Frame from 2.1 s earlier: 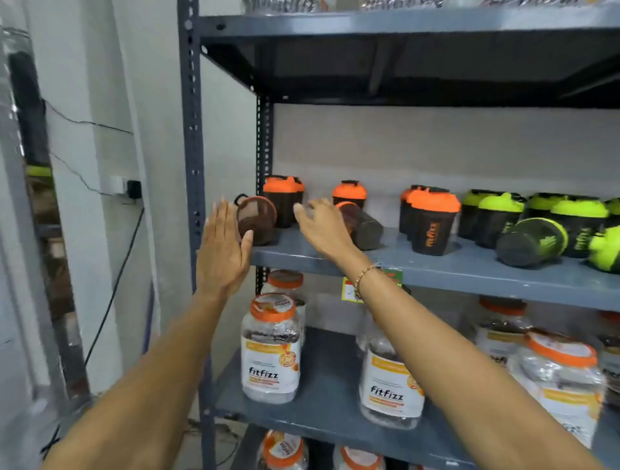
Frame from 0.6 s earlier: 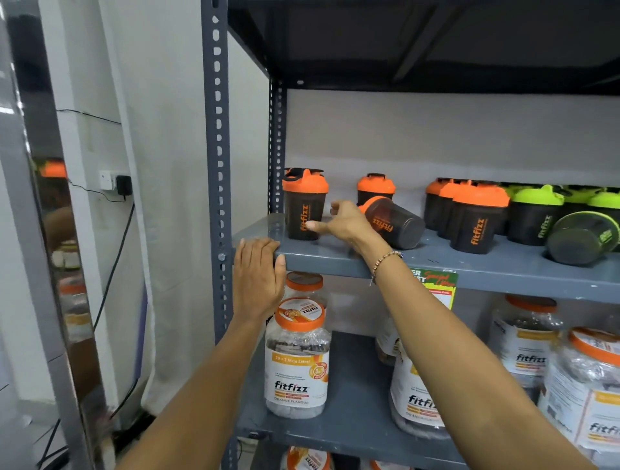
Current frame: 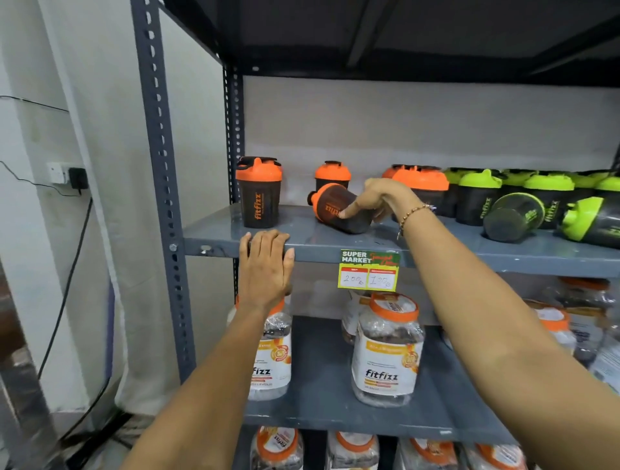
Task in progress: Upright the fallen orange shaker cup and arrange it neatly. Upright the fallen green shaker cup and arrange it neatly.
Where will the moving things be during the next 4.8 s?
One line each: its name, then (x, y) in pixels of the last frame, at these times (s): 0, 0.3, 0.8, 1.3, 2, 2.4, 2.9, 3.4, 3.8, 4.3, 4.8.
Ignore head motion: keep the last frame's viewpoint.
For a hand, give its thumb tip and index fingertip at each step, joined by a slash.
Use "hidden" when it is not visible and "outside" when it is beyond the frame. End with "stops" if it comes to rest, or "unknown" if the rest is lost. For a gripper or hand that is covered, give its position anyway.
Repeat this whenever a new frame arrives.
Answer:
black shaker cup with orange lid: (340, 207) (340, 177) (344, 190) (342, 197) stops
black shaker cup with green lid: (513, 217) (513, 217) (513, 217) (513, 217) (511, 217) (505, 217) (498, 217) (502, 219) (518, 197) (498, 204) (503, 205)
left hand: (288, 249)/(283, 240) (287, 249)/(282, 238) (288, 250)/(282, 237) (288, 248)/(283, 239) (416, 255)/(405, 247) (464, 260)/(448, 252) (464, 261)/(448, 251) (467, 261)/(447, 252) (466, 261)/(448, 250) (461, 261)/(445, 249) (521, 262)/(502, 252)
right hand: (337, 217)/(359, 207) (353, 184)/(350, 191) (342, 216)/(342, 211) (339, 229)/(342, 218) (533, 205)/(527, 226) (515, 199)/(520, 223) (509, 221)/(531, 216) (523, 208)/(526, 223) (515, 217)/(503, 218) (492, 238)/(496, 227) (556, 209)/(552, 204)

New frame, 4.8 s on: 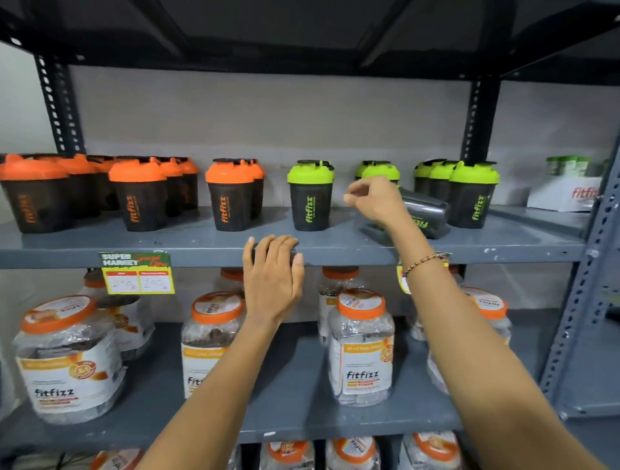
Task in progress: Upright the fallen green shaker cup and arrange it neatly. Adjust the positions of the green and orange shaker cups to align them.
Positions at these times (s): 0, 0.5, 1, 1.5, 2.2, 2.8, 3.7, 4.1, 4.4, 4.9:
black shaker cup with green lid: (421, 213) (397, 212) (391, 206) (355, 212) (374, 216) (387, 215) (390, 183) (381, 194) (384, 195) (382, 190)
left hand: (295, 253)/(292, 245) (343, 249)/(329, 237) (343, 250)/(330, 242) (343, 251)/(329, 242) (344, 251)/(330, 243) (344, 252)/(330, 243) (343, 252)/(331, 242) (345, 252)/(332, 243) (345, 228)/(337, 231) (404, 217)/(357, 201)
right hand: (345, 198)/(349, 193) (424, 225)/(444, 208) (430, 208)/(430, 209) (408, 214)/(401, 214) (378, 184)/(387, 194) (413, 189)/(400, 181) (379, 217)/(381, 207) (372, 229)/(381, 215) (411, 208)/(433, 190) (453, 220)/(495, 200)

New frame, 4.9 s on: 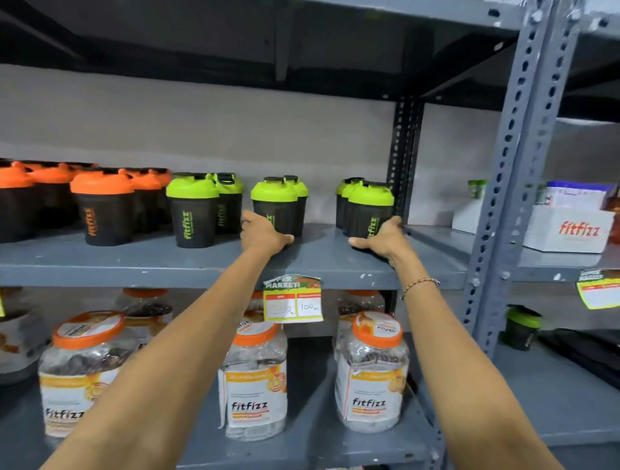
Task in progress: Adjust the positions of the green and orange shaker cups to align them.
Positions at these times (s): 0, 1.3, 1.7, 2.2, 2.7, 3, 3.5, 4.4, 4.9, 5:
black shaker cup with orange lid: (15, 204) (15, 204) (15, 204) (15, 204) (15, 204) (15, 204) (15, 204) outside outside outside
black shaker cup with orange lid: (106, 208) (106, 208) (106, 208) (104, 202) (107, 202) (106, 203) (101, 204) (91, 207) stops
black shaker cup with green lid: (193, 211) (193, 211) (193, 211) (194, 206) (210, 206) (211, 205) (203, 206) (161, 208) stops
black shaker cup with green lid: (275, 207) (290, 209) stops
left hand: (296, 236)/(251, 218) (307, 242)/(268, 224) (155, 214)/(119, 200) (128, 230)/(78, 212) (125, 236)/(89, 221) (123, 238)/(88, 221) (112, 241)/(77, 222) outside outside outside
right hand: (347, 241)/(396, 222) (352, 238)/(395, 227) (231, 233)/(246, 224) (155, 235)/(215, 218) (182, 239)/(227, 223) (183, 240)/(227, 223) (176, 241)/(233, 223) outside/(36, 219) outside/(16, 216) outside/(17, 215)

